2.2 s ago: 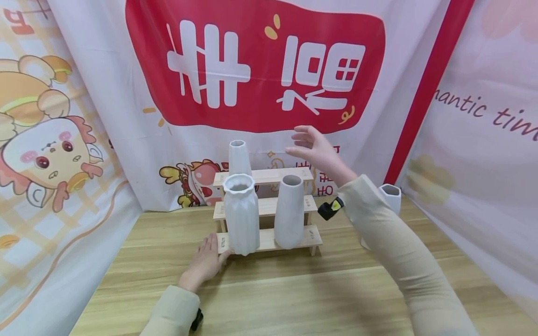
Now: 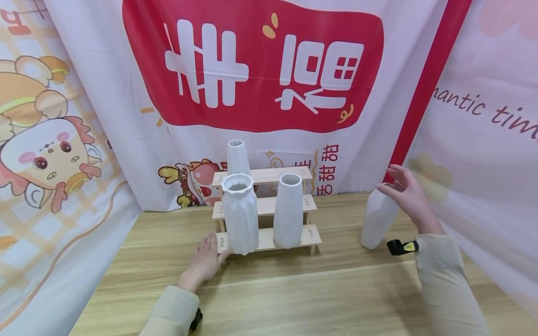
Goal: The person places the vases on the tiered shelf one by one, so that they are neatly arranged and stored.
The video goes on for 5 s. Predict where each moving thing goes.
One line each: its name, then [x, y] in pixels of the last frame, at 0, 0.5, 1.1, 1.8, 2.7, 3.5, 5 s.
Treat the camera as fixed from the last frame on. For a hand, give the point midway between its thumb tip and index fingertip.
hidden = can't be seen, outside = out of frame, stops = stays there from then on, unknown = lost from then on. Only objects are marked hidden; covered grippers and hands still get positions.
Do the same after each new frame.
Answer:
white faceted vase with pentagonal mouth: [379, 217] [379, 217] [379, 217] [378, 217] [380, 218] [378, 202] [315, 171]
right hand: [380, 174] [385, 180] [381, 190] [380, 196] [379, 196] [377, 179] [314, 145]

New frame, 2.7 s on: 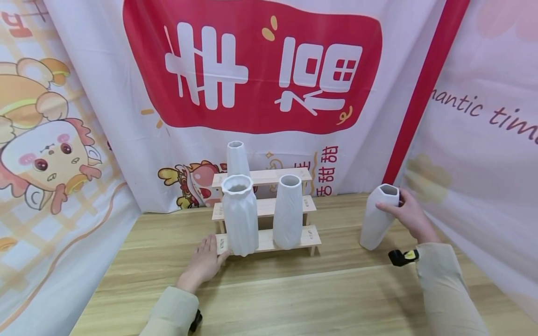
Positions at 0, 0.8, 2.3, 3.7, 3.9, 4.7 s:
white faceted vase with pentagonal mouth: [378, 217] [378, 201] [317, 170] [279, 172] [279, 172] hidden
right hand: [378, 197] [376, 179] [313, 146] [274, 152] [274, 151] unknown

